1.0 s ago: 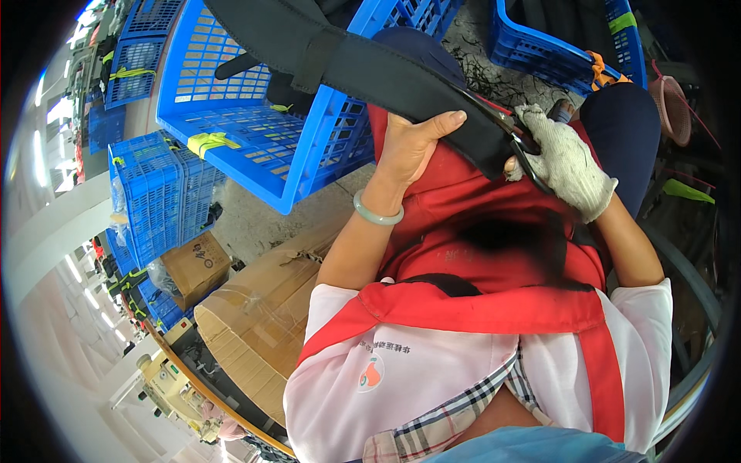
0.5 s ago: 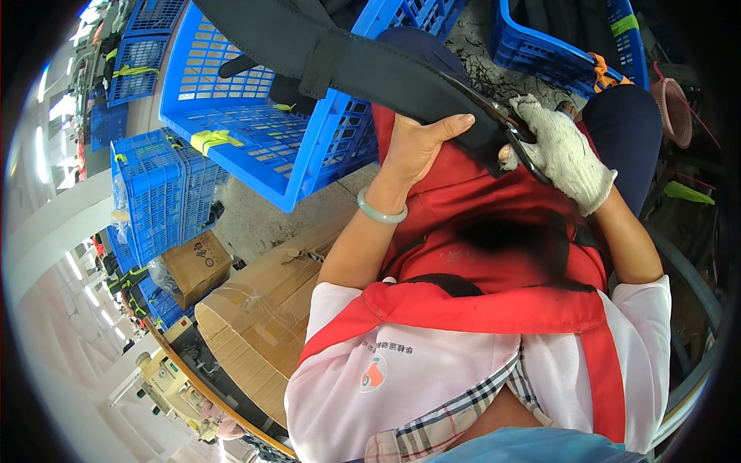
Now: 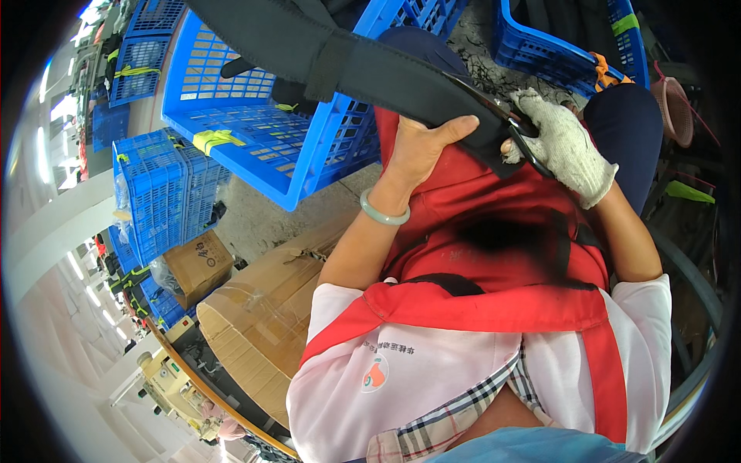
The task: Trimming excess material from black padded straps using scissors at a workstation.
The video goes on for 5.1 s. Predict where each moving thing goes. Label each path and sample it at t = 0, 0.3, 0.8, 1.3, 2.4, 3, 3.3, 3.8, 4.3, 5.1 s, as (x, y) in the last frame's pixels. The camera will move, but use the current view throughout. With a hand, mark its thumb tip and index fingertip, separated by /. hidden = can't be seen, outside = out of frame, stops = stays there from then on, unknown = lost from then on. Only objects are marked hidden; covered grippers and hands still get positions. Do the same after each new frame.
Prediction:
black padded strap: (340, 63) (344, 59) (347, 59) (355, 61) (370, 70) (370, 63) (381, 93) (411, 66) (476, 82) (444, 105)
black-handled scissors: (505, 119) (494, 117) (488, 112) (483, 111) (474, 113) (480, 107) (511, 104) (529, 46) outside (487, 28)
left hand: (470, 121)/(463, 91) (435, 99)/(427, 82) (447, 102)/(441, 85) (423, 86)/(417, 75) (420, 92)/(404, 73) (338, 88)/(321, 52) (337, 69)/(333, 52) (419, 59)/(414, 45) (465, 14)/(452, 3) (416, 2)/outside
right hand: (507, 142)/(511, 108) (498, 142)/(504, 115) (486, 143)/(501, 117) (490, 130)/(493, 107) (466, 136)/(477, 107) (485, 131)/(480, 100) (518, 121)/(509, 93) (519, 69)/(526, 43) outside (497, 92)/(501, 15)

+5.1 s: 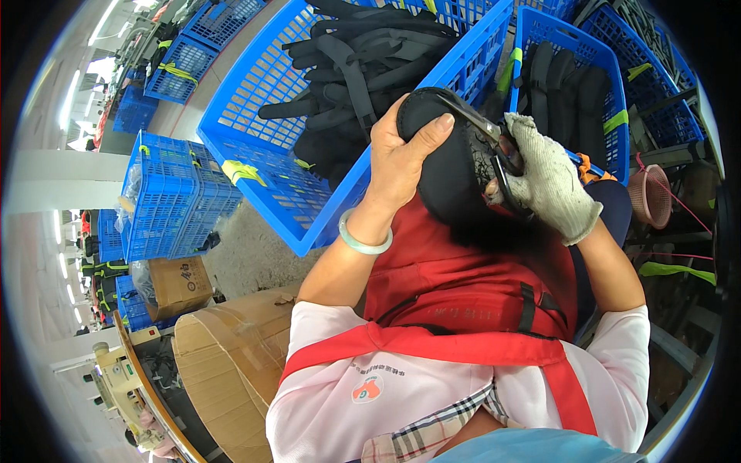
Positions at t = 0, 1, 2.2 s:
black padded strap: (452, 194) (572, 31) (393, 136)
black-handled scissors: (492, 139) (692, 141) (483, 188)
left hand: (450, 118)/(445, 108) (537, 187)/(541, 173) (440, 174)/(432, 148)
right hand: (489, 189)/(504, 128) (672, 99)/(676, 86) (481, 235)/(494, 180)

